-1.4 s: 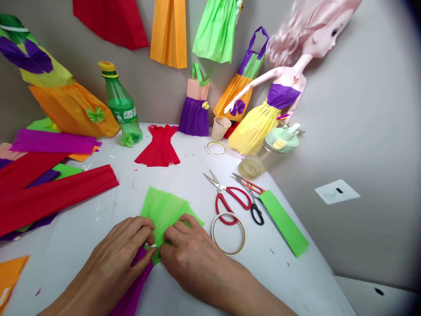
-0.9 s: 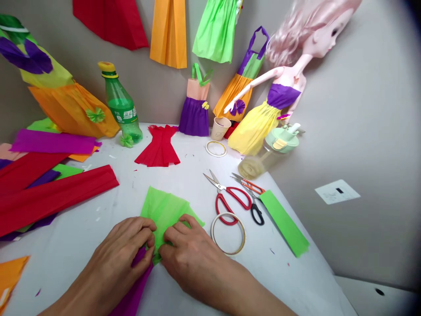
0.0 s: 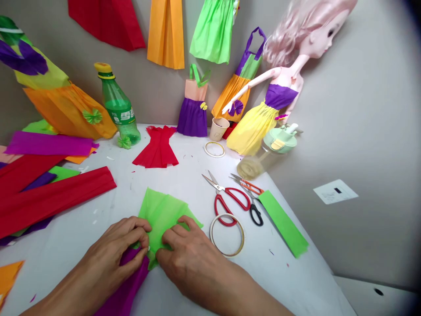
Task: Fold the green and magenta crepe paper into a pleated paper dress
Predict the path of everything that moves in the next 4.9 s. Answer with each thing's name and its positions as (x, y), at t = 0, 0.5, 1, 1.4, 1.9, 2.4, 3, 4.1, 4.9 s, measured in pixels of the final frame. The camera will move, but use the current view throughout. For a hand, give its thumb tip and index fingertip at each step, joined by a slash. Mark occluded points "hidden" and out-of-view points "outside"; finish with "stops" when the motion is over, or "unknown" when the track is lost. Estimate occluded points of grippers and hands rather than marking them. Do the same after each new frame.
left hand: (145, 247)/(142, 254) (144, 249)/(143, 254) (144, 247)/(148, 248) (145, 246)/(148, 248) (143, 248)/(146, 251) (148, 247)/(147, 251) (148, 246)/(148, 252) (149, 247)/(147, 254) (142, 243)/(139, 248)
right hand: (169, 256)/(167, 267) (165, 253)/(157, 258) (166, 252)/(158, 256) (166, 251)/(153, 250) (165, 253)/(156, 256) (166, 259)/(160, 263) (167, 259)/(162, 266) (166, 259)/(162, 265) (158, 256)/(165, 261)

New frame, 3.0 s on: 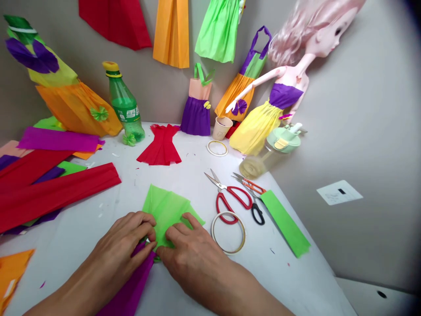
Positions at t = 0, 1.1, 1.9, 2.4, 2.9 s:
green and magenta crepe paper dress: (158, 238) (158, 239) (152, 241) (146, 249) (142, 249)
left hand: (151, 240)/(151, 246) (152, 241)/(150, 248) (145, 237)/(142, 241) (145, 239)/(144, 243) (141, 227)/(146, 223)
right hand: (169, 253)/(164, 259) (169, 253)/(164, 259) (161, 250)/(167, 255) (148, 244)/(148, 244) (151, 239)/(149, 246)

